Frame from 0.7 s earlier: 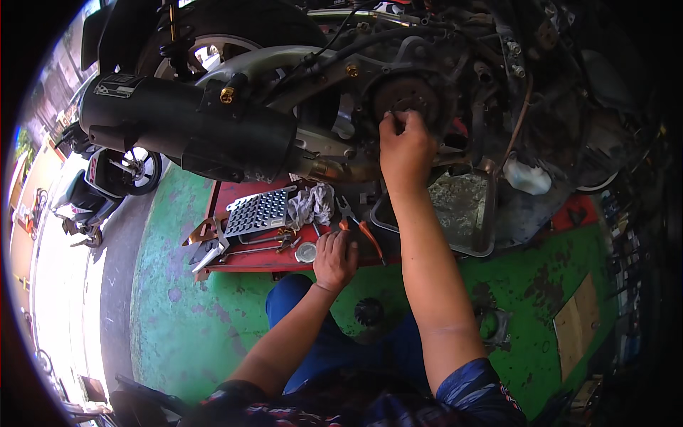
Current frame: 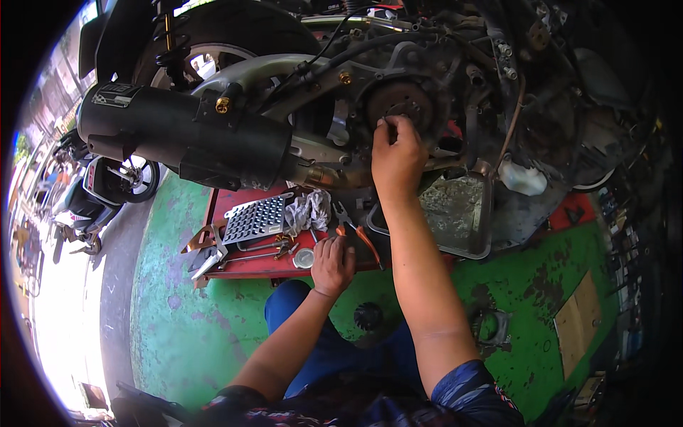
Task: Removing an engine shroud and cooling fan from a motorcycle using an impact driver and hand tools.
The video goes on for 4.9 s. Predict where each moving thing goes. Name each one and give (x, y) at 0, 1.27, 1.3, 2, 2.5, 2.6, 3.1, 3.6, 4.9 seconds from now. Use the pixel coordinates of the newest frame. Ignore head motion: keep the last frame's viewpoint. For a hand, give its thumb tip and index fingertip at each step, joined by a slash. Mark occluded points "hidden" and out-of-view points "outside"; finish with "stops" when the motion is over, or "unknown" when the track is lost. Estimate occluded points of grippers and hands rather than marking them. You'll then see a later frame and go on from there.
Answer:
crumpled white rag: (308, 211) (308, 211) (308, 211) (307, 196) (378, 193) (424, 177) (505, 137) (576, 229) (341, 224)
left hand: (348, 249)/(344, 238) (349, 248)/(344, 236) (348, 248)/(343, 235) (314, 211)/(310, 195) (346, 239)/(341, 196) (301, 215)/(289, 165) (218, 68)/(204, 46) (228, 71)/(214, 69) (145, 426)/(138, 399)
right hand: (383, 122)/(390, 120) (377, 123)/(386, 135) (377, 123)/(385, 135) (359, 165)/(370, 177) (383, 208)/(398, 179) (422, 195)/(450, 171) (471, 139)/(501, 146) (533, 179)/(539, 172) (334, 226)/(340, 232)

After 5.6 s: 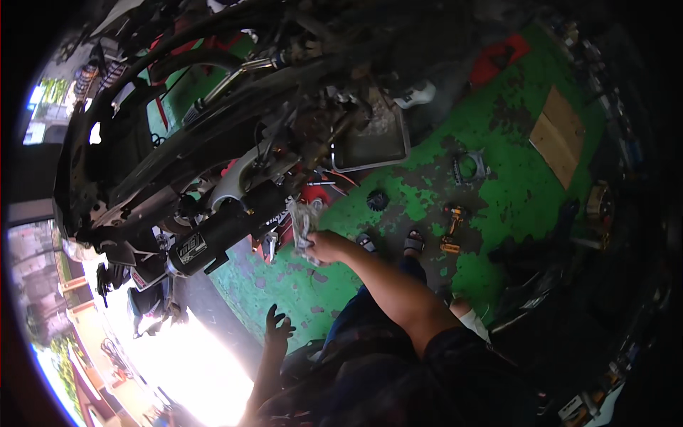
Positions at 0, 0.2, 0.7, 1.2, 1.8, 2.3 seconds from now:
crumpled white rag: (303, 225) (321, 284) (340, 260) (360, 228) (370, 222) hidden
black round cooling fan: (377, 200) (377, 200) (377, 200) (377, 200) (372, 201) (390, 212)
long metal socket bit: hidden hidden (480, 214) (480, 214) (484, 226) (456, 140)
left hand: (290, 323)/(275, 309) (328, 294)/(313, 268) (345, 255)/(336, 258) (371, 219)/(358, 208) (378, 209)/(353, 202) (389, 232)/(376, 208)
right hand: (305, 246)/(309, 241) (319, 280)/(319, 281) (434, 255)/(429, 254) (461, 232)/(458, 235) (477, 219)/(472, 221) (460, 156)/(462, 153)

